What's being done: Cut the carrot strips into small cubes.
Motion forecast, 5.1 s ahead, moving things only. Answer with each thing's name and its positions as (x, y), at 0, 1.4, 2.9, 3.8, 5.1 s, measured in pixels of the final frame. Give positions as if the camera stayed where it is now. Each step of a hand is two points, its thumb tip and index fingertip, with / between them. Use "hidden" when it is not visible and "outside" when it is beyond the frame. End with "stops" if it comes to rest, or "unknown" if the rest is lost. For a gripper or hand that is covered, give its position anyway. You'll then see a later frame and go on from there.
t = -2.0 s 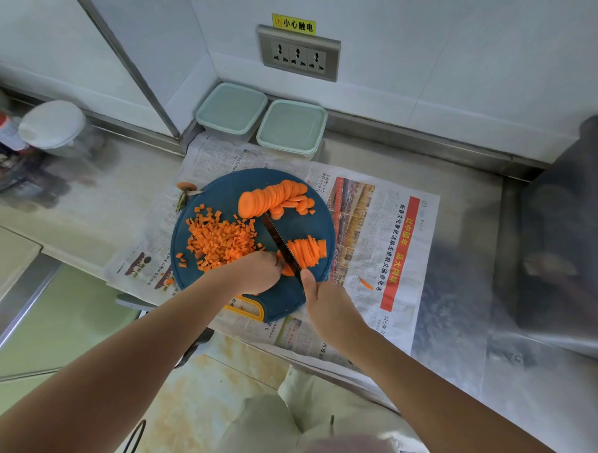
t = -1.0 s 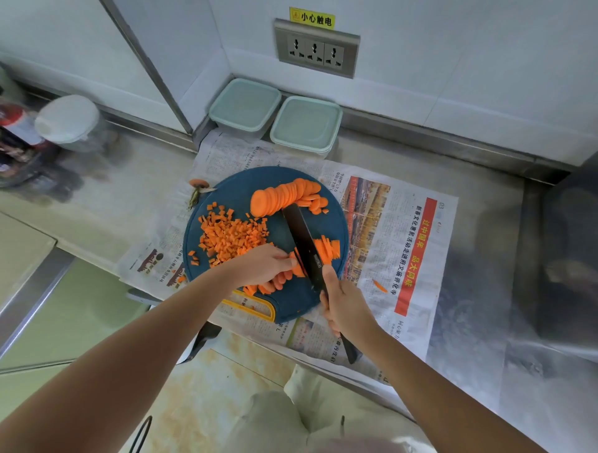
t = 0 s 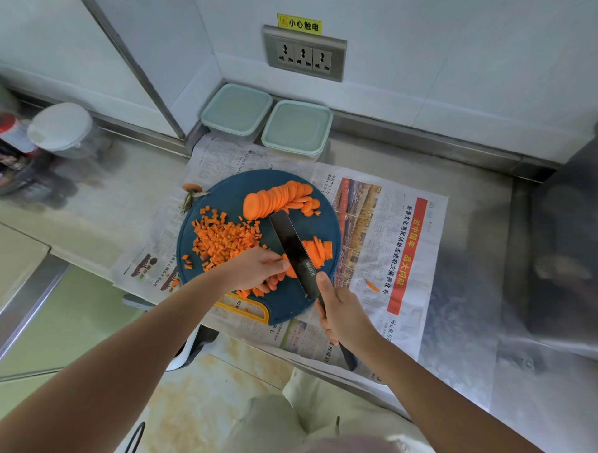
black kitchen knife: (306, 277) (301, 275) (304, 273) (296, 275) (294, 273)
right hand: (315, 275)/(325, 317) (304, 270)/(314, 308) (312, 269)/(321, 310) (303, 281)/(309, 308) (301, 268)/(299, 305)

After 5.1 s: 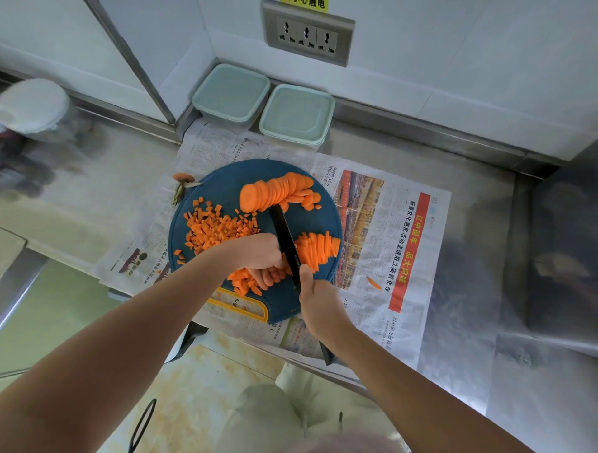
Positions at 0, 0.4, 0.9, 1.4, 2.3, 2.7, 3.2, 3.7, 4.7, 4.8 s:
black kitchen knife: (295, 270) (300, 269) (298, 273) (296, 271) (344, 247) (363, 253) (370, 249) (366, 255) (348, 264) (342, 265)
left hand: (281, 265)/(281, 278) (281, 265)/(281, 276) (280, 266)/(282, 276) (279, 267)/(280, 278) (280, 251)/(267, 240) (275, 255)/(269, 266) (345, 238)/(278, 231) (343, 239)/(296, 226) (313, 273)/(293, 228) (311, 275)/(282, 231)
right hand: (302, 265)/(301, 303) (314, 277)/(304, 289) (303, 276)/(313, 306) (309, 272)/(299, 295) (352, 236)/(351, 279) (365, 238)/(367, 275) (375, 241)/(374, 279) (370, 246)/(369, 280) (353, 262)/(359, 304) (349, 264)/(358, 305)

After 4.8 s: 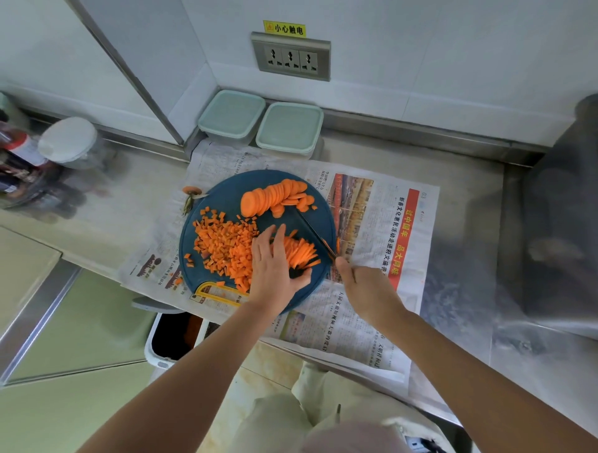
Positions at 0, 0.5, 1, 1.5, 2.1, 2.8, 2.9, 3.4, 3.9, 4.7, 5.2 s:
black kitchen knife: (333, 258) (321, 262) (319, 256) (334, 247) (317, 266) (312, 257) (312, 257) (311, 255) (311, 265) (306, 256) (304, 264)
left hand: (307, 271)/(279, 231) (316, 267)/(277, 229) (310, 271)/(269, 238) (310, 268)/(274, 240) (305, 265)/(271, 249) (302, 276)/(272, 252) (302, 277)/(271, 253) (304, 268)/(267, 247) (297, 265)/(267, 247) (296, 276)/(269, 251) (300, 268)/(264, 253)
right hand: (339, 256)/(350, 296) (323, 264)/(340, 301) (321, 257)/(343, 289) (339, 247)/(362, 280) (322, 274)/(344, 298) (314, 258)/(339, 288) (313, 258)/(337, 288) (318, 256)/(342, 286) (316, 267)/(338, 299) (308, 250)/(326, 282) (312, 265)/(338, 296)

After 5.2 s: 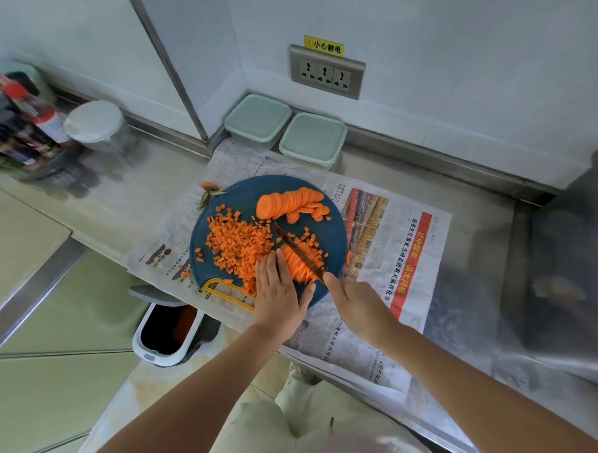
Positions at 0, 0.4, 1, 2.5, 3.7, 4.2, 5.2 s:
black kitchen knife: (318, 272) (320, 279) (308, 273) (302, 282) (308, 296) (304, 295) (304, 298)
bunch of carrot strips: (301, 261) (301, 259) (300, 253) (297, 258) (294, 260) (292, 260) (288, 262)
left hand: (310, 275)/(275, 257) (303, 277)/(276, 261) (301, 278)/(277, 260) (293, 280)/(272, 263) (284, 279)/(272, 280) (282, 274)/(274, 278) (278, 280)/(273, 277)
right hand: (325, 274)/(347, 307) (324, 281)/(342, 314) (308, 271)/(323, 304) (302, 282)/(317, 314) (315, 300)/(333, 336) (309, 299)/(323, 331) (310, 299)/(326, 333)

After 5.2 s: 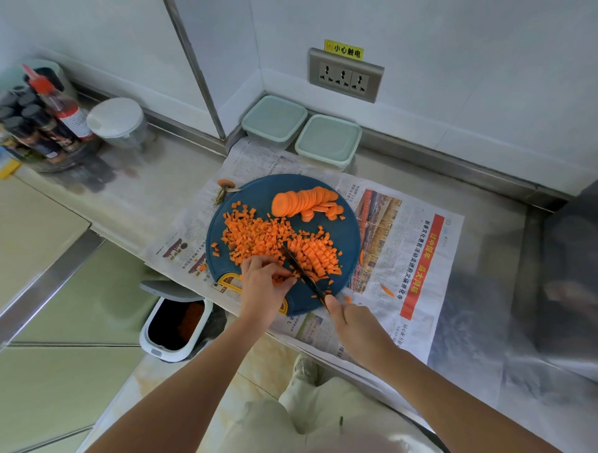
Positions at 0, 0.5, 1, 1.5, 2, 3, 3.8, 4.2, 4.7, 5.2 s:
black kitchen knife: (320, 294) (324, 283) (372, 256) (360, 258) (333, 252) (339, 251) (371, 246) (367, 249) (365, 251) (359, 245)
bunch of carrot strips: (311, 256) (315, 256) (327, 254) (288, 247) (289, 242) stops
pile of diced carrot: (253, 236) (253, 236) (253, 236) (257, 232) (256, 232) (256, 232) (271, 247) (272, 249) (268, 245) (270, 254)
left hand: (293, 276)/(287, 273) (286, 275)/(283, 270) (342, 262)/(332, 246) (307, 254)/(303, 250) (330, 218)/(322, 188) (305, 272)/(332, 230) (274, 226)/(281, 213) (277, 240)/(282, 229) (285, 241)/(282, 248) (282, 224)/(278, 222)
right hand: (326, 295)/(341, 329) (330, 275)/(339, 310) (376, 248)/(380, 284) (366, 250)/(371, 286) (336, 231)/(335, 271) (343, 250)/(362, 260) (371, 255)/(392, 272) (364, 258)/(381, 278) (362, 260)/(383, 281) (356, 256)/(377, 274)

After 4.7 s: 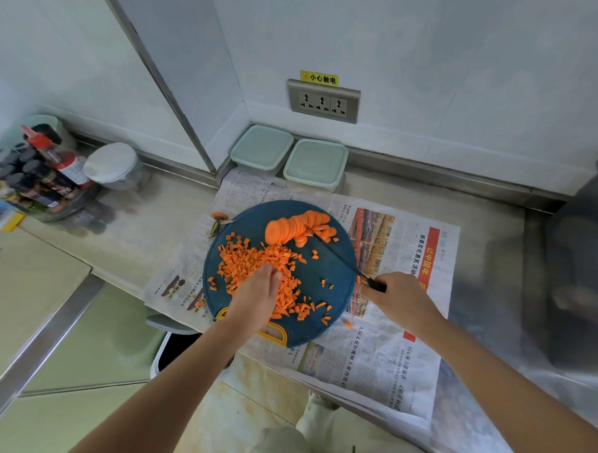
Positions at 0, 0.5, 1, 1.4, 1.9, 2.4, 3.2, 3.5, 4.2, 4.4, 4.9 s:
black kitchen knife: (359, 274) (351, 269) (357, 274) (356, 277) (375, 264) (385, 253) (380, 259) (376, 265) (366, 257) (362, 253) (359, 252)
pile of diced carrot: (261, 276) (265, 283) (259, 272) (258, 272) (251, 268) (251, 268) (259, 274) (258, 277) (252, 281) stops
few thin carrot sticks: hidden hidden (285, 302) (284, 303) (331, 272) (337, 259) stops
left hand: (277, 270)/(276, 277) (275, 252)/(272, 250) (294, 300)/(288, 294) (292, 299)/(288, 293) (335, 268)/(328, 264) (333, 261)/(341, 243) (341, 284)/(339, 276) (330, 297)/(328, 297) (287, 229)/(283, 224) (286, 223)/(278, 231) (270, 240)/(298, 209)
right hand: (357, 283)/(380, 304) (350, 279)/(372, 298) (353, 283)/(376, 303) (353, 286)/(377, 306) (371, 275)/(386, 298) (381, 266)/(397, 285) (374, 268)/(387, 289) (372, 274)/(386, 296) (363, 266)/(373, 288) (359, 262)/(372, 284) (355, 261)/(369, 282)

